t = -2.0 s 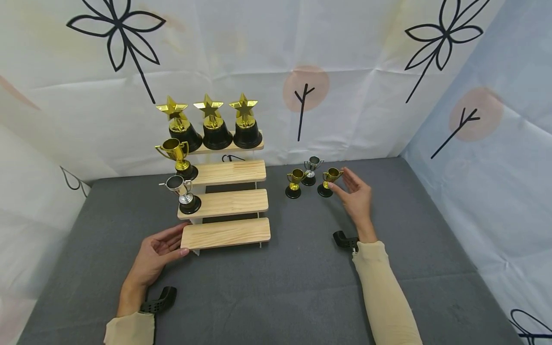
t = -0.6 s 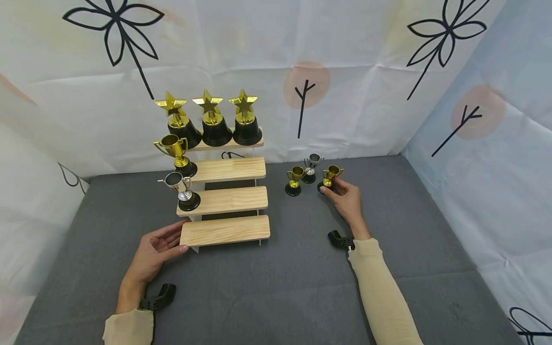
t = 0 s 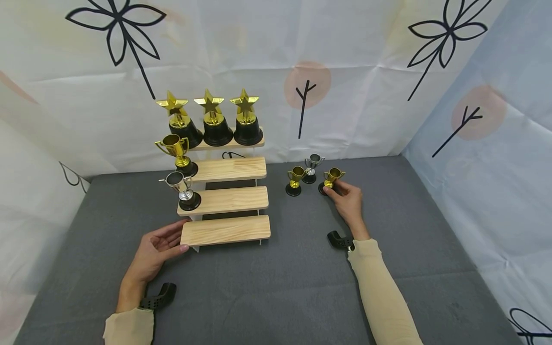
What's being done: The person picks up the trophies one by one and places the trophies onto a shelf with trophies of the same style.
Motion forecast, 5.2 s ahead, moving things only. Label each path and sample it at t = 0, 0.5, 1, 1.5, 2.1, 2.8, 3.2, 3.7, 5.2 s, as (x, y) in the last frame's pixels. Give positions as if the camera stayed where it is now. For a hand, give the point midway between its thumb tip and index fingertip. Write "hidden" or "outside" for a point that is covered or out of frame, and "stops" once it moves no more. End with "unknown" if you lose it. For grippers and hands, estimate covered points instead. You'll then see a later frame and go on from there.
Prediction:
small gold cup trophy: (330, 180) (331, 180) (329, 180) (328, 179) (326, 177) (323, 175) (318, 176) (303, 175) (250, 152)
right hand: (327, 184) (327, 184) (325, 184) (323, 184) (321, 181) (317, 181) (310, 182) (296, 182) (245, 160)

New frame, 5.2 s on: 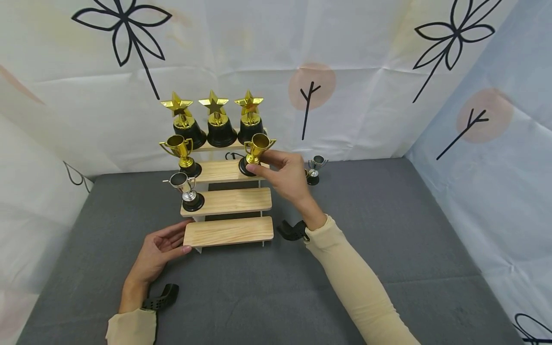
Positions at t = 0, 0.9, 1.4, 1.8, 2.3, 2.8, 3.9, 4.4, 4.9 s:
small gold cup trophy: (254, 153) (230, 152) (225, 153) stops
right hand: (249, 161) (225, 158) (219, 159) (218, 159) (216, 160) (216, 160) (226, 163) (235, 166) (253, 169)

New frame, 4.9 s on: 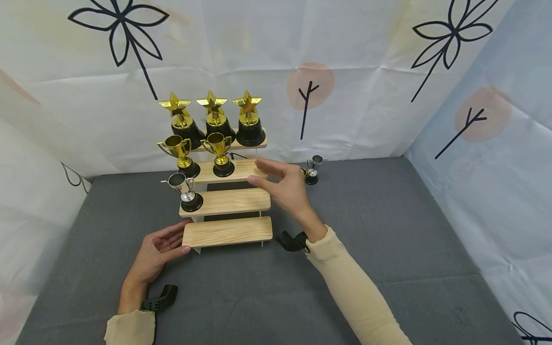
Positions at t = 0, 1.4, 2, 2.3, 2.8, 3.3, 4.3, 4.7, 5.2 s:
right hand: (252, 169) (304, 175) (315, 173) (313, 177) (304, 182) (301, 184) (295, 187) stops

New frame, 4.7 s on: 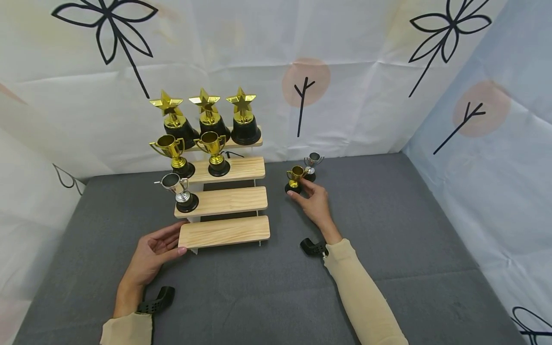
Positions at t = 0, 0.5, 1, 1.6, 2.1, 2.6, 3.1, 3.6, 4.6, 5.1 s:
small gold cup trophy: (295, 179) (294, 181) (296, 181) (294, 180) (300, 174) (303, 169) (304, 168) (304, 167) (291, 166) (274, 154)
right hand: (292, 185) (292, 186) (293, 186) (291, 184) (297, 178) (299, 174) (301, 173) (300, 172) (288, 171) (270, 160)

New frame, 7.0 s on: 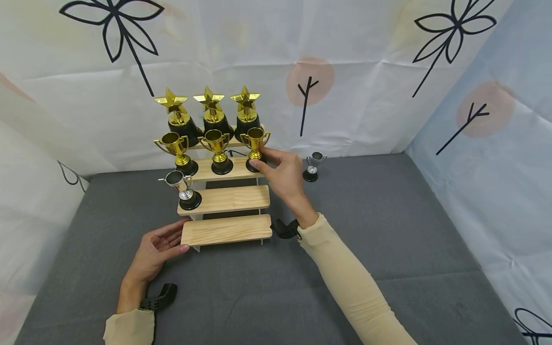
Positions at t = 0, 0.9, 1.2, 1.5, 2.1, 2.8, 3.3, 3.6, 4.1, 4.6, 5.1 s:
right hand: (252, 153) (252, 154) (256, 156) (273, 157) (308, 157) (329, 156) (323, 164) (318, 167) (315, 170) (312, 169) (310, 169)

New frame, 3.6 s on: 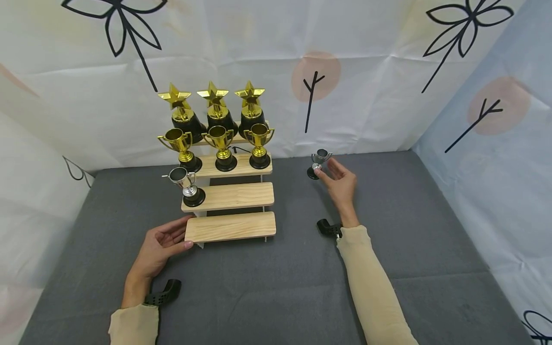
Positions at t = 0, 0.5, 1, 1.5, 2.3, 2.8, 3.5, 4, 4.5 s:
right hand: (323, 165) (320, 168) (316, 167) (315, 166) (316, 166) (317, 166) (320, 168) (318, 168) (311, 169)

